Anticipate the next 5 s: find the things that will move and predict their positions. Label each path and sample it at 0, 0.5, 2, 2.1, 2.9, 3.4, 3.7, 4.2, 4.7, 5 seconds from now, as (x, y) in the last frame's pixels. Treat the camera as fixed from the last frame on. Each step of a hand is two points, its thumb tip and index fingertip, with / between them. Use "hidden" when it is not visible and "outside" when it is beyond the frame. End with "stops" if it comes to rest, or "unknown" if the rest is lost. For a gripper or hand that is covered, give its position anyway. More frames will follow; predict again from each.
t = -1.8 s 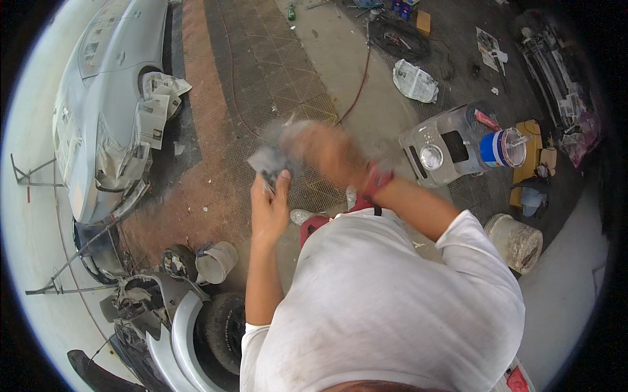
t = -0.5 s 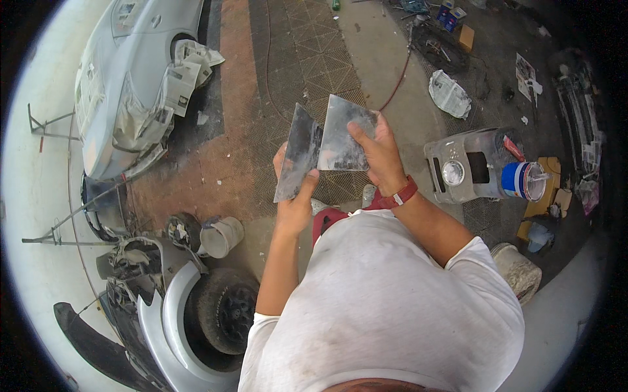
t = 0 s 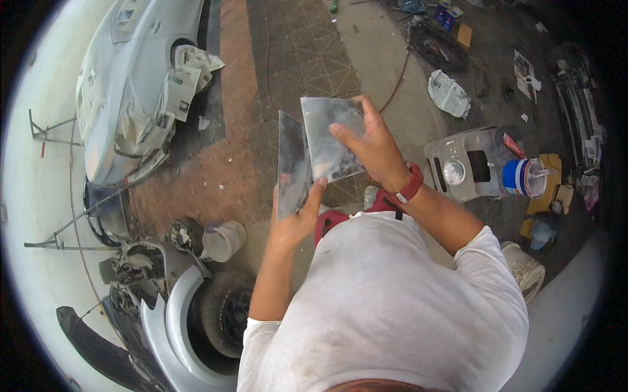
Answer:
metal putty spreader: (292, 165) (284, 180) (280, 185) (282, 191) (265, 178) (275, 191) (279, 177) (281, 166) (280, 176) (223, 205)
metal putty spreader: (334, 138) (316, 148) (316, 159) (313, 171) (302, 165) (287, 171) (306, 136) (333, 176) (303, 134) (244, 183)
left hand: (324, 183)/(318, 171) (319, 191)/(309, 172) (299, 187)/(299, 164) (289, 193)/(294, 166) (295, 182)/(291, 172) (309, 197)/(303, 183) (299, 188)/(299, 172) (286, 186)/(284, 172) (288, 186)/(289, 175) (261, 197)/(264, 189)
right hand: (334, 128)/(344, 106) (320, 122)/(327, 99) (307, 145)/(310, 121) (307, 156)/(306, 133) (306, 135)/(313, 113) (286, 166)/(285, 139) (296, 143)/(299, 111) (334, 151)/(328, 166) (296, 138)/(302, 116) (239, 181)/(240, 163)

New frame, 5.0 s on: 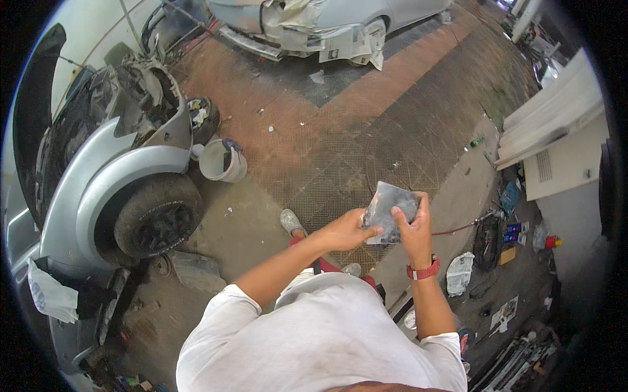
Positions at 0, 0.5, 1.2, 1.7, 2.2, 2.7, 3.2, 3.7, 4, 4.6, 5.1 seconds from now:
metal putty spreader: (346, 196) (246, 132) (223, 109) (214, 58) (213, 49) (196, 49) (204, 42) (201, 42) (199, 45) (198, 52) (199, 53)
metal putty spreader: (390, 213) (282, 144) (368, 152) (319, 65) (263, 27) (257, 18) (256, 21) (217, 31) (230, 27) (255, 20) (256, 19)
left hand: (382, 232)/(381, 226) (243, 134)/(245, 131) (225, 113)/(224, 113) (216, 59)/(214, 61) (211, 50)/(211, 53) (196, 48)/(196, 51) (203, 42)/(204, 45) (198, 39)/(200, 44) (199, 43)/(199, 49) (196, 51)/(197, 55) (197, 52)/(198, 56)
right hand: (392, 209)/(404, 198) (278, 130)/(283, 122) (363, 150)/(369, 149) (318, 64)/(322, 65) (264, 26)/(267, 24) (257, 18)/(259, 17) (255, 22)/(258, 21) (219, 26)/(223, 31) (203, 30)/(200, 29) (254, 20)/(258, 19) (256, 20)/(258, 18)

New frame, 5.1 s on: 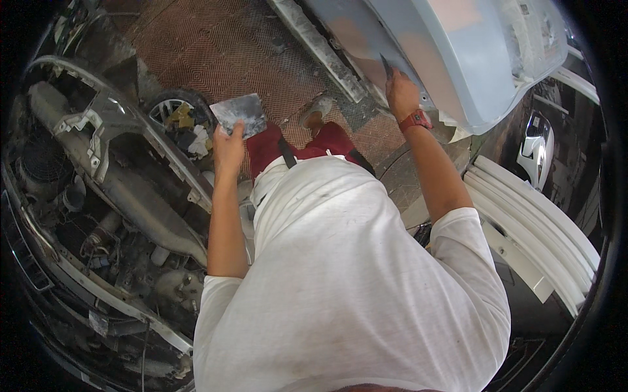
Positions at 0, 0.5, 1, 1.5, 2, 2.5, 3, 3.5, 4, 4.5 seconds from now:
metal putty spreader: (239, 116) (239, 118) (252, 103) (249, 134) (247, 150) (246, 153) (247, 155) (249, 157) (271, 140) (274, 110)
metal putty spreader: (387, 68) (362, 64) (307, 86) (370, 83) (369, 76) (364, 76) (360, 74) (355, 74) (312, 107) (311, 109)
left hand: (238, 120)/(234, 116) (239, 123)/(235, 119) (254, 105)/(247, 105) (251, 137)/(246, 135) (248, 153)/(243, 152) (247, 156)/(243, 154) (248, 157)/(244, 155) (250, 160)/(245, 159) (255, 131)/(255, 131) (276, 119)/(271, 117)
right hand: (390, 78)/(392, 70) (364, 71)/(369, 64) (316, 105)/(309, 88) (368, 86)/(375, 78) (370, 78)/(377, 67) (365, 77)/(374, 70) (359, 77)/(371, 77) (356, 78)/(367, 78) (317, 101)/(312, 102) (321, 114)/(316, 104)

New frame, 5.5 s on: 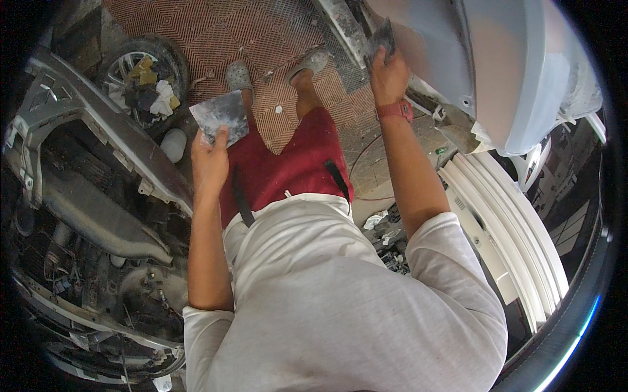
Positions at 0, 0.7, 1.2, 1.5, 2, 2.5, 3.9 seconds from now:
metal putty spreader: (220, 119) (220, 122) (222, 123) (223, 122) (237, 101) (246, 82) (220, 116)
metal putty spreader: (380, 42) (374, 37) (368, 33) (359, 30) (309, 106) (347, 65) (369, 32)
left hand: (223, 125)/(218, 122) (222, 131)/(217, 127) (223, 130)/(219, 125) (224, 130)/(221, 126) (230, 99)/(227, 94) (246, 95)/(242, 91) (221, 123)/(217, 120)
right hand: (380, 47)/(391, 42) (375, 41)/(389, 38) (371, 38)/(383, 39) (362, 39)/(374, 36) (318, 92)/(312, 89) (342, 72)/(346, 67) (370, 36)/(381, 34)

